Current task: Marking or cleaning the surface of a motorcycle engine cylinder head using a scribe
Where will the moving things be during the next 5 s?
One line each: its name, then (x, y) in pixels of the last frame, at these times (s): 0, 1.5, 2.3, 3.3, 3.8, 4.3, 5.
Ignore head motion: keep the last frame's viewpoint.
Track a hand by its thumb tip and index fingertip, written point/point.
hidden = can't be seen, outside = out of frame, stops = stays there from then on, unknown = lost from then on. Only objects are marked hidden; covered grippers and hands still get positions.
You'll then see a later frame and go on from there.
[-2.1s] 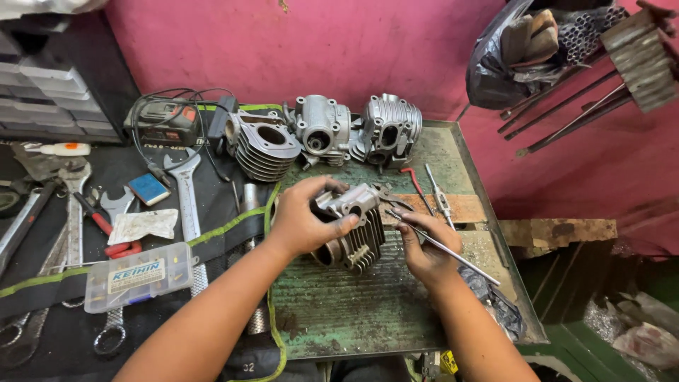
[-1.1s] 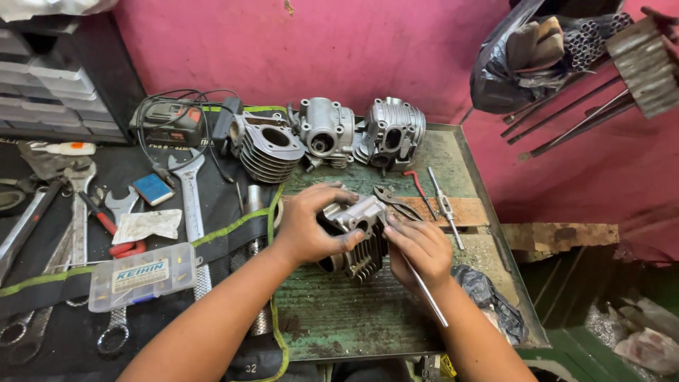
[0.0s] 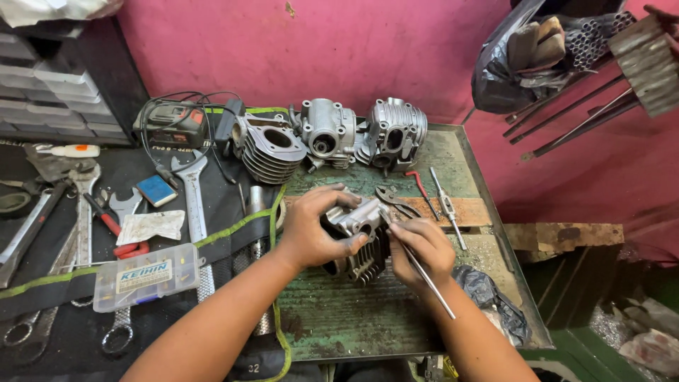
long thin metal scribe: (419, 268) (422, 276) (428, 262) (437, 250) (441, 254) (440, 235) (449, 251)
right hand: (389, 230)/(389, 231) (381, 241)/(379, 241) (388, 231)/(386, 232) (396, 219)/(394, 219) (388, 225)/(384, 226) (385, 225)/(382, 228) (395, 226)/(392, 225)

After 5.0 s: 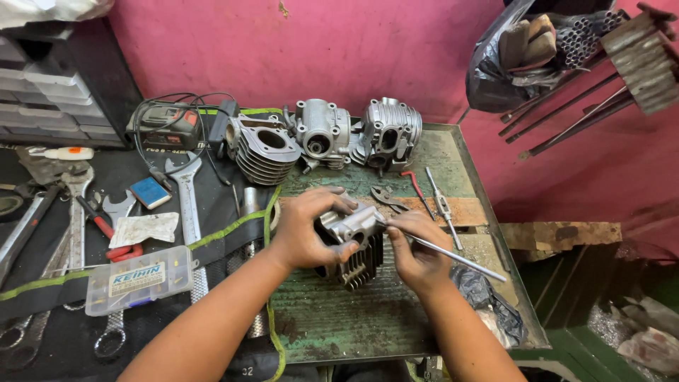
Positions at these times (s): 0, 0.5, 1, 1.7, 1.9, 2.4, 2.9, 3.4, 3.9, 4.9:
finned aluminium engine cylinder: (350, 242) (349, 237) (347, 236) (344, 236) (343, 235) (348, 234) (347, 231) (347, 226) (353, 233) (349, 223)
long thin metal scribe: (441, 250) (436, 255) (434, 247) (438, 246) (439, 243) (432, 244) (435, 255) (415, 272) (434, 262) (425, 246)
left hand: (359, 249)/(347, 216) (357, 241)/(343, 211) (354, 238)/(341, 209) (349, 234)/(338, 207) (347, 232)/(337, 205) (356, 234)/(341, 207) (356, 226)/(341, 200) (355, 218)/(340, 196) (362, 232)/(349, 208) (346, 207)/(336, 192)
right hand: (388, 226)/(385, 225) (388, 225)/(384, 225) (386, 219)/(383, 219) (389, 223)/(385, 225) (390, 223)/(387, 224) (383, 225)/(380, 230) (385, 231)/(388, 232) (367, 241)/(367, 241) (389, 232)/(388, 232) (382, 235)/(384, 244)

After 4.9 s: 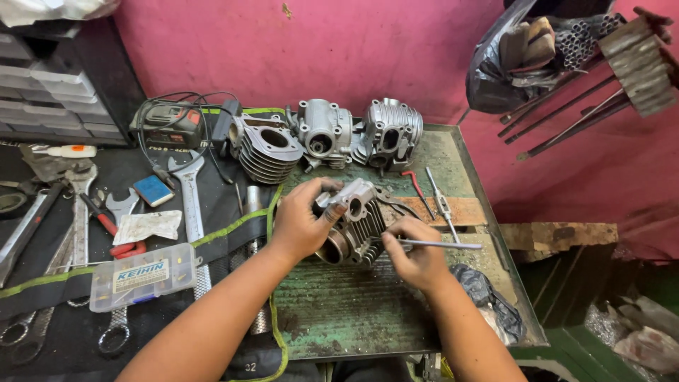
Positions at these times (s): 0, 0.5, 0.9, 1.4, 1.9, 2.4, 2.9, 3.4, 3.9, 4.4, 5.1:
long thin metal scribe: (426, 243) (417, 238) (419, 233) (417, 240) (423, 237) (420, 236) (413, 245) (416, 238) (411, 243) (408, 254) (406, 247)
left hand: (349, 205)/(339, 190) (352, 219)/(329, 198) (351, 214)/(326, 197) (349, 212)/(326, 197) (341, 208)/(320, 197) (337, 206)/(316, 198) (344, 213)/(322, 202) (342, 211)/(321, 201) (344, 212)/(323, 200) (338, 203)/(318, 193) (333, 202)/(318, 193)
right hand: (383, 232)/(386, 242) (371, 238)/(374, 247) (378, 231)/(381, 243) (371, 239)/(377, 253) (380, 229)/(381, 239) (377, 225)/(377, 227) (370, 242)/(375, 254) (377, 231)/(381, 242) (371, 242)/(376, 252) (371, 235)/(378, 243) (365, 230)/(370, 238)

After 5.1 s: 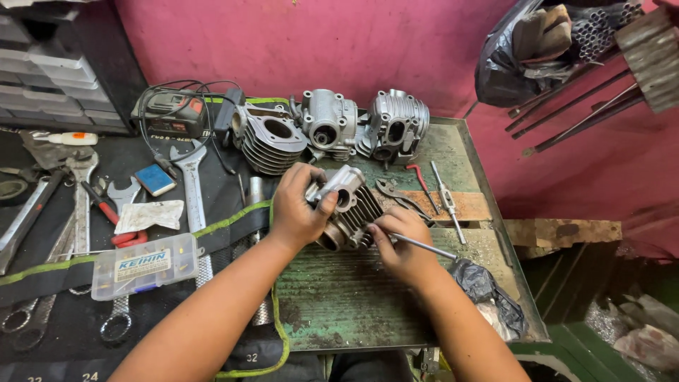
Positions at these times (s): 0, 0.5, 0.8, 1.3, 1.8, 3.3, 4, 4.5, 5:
long thin metal scribe: (411, 242) (409, 244) (426, 245) (430, 241) (439, 223) (423, 237) (416, 234) (413, 234) (424, 220)
left hand: (338, 195)/(322, 185) (337, 191)/(321, 182) (340, 192)/(322, 181) (355, 203)/(334, 150) (361, 237)/(337, 191) (349, 215)/(342, 175) stops
right hand: (369, 224)/(374, 232) (364, 229)/(369, 236) (383, 224)/(384, 231) (391, 213)/(391, 216) (401, 206)/(399, 207) (384, 217)/(382, 218) (381, 212)/(377, 215) stops

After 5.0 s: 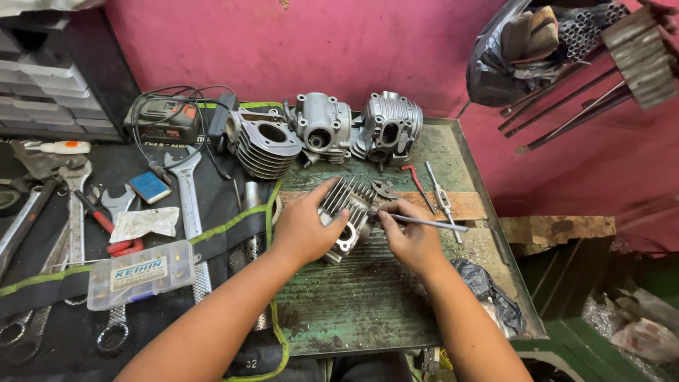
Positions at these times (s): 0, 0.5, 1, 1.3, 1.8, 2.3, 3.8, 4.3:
long thin metal scribe: (420, 221) (422, 213) (420, 215) (410, 230) (423, 221) (410, 242) (421, 239) (418, 241)

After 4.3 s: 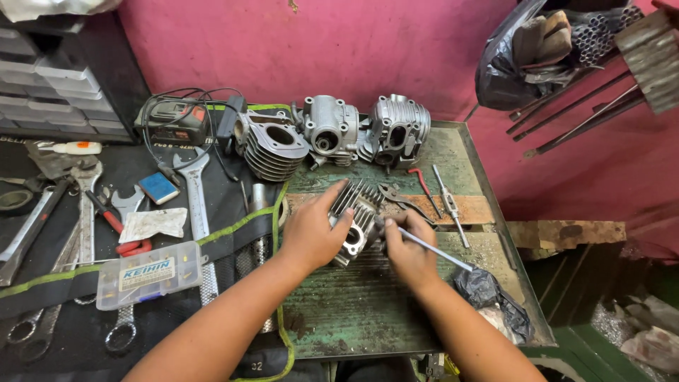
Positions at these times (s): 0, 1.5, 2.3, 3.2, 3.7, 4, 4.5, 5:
long thin metal scribe: (425, 245) (417, 245) (424, 252) (429, 259) (426, 257) (425, 264) (423, 272) (422, 277)
right hand: (388, 221)/(384, 225) (389, 213)/(386, 215) (376, 230)/(378, 239) (376, 242)/(375, 251) (377, 238)/(379, 247) (369, 246)/(369, 252) (370, 250)/(369, 255) (368, 252)/(366, 256)

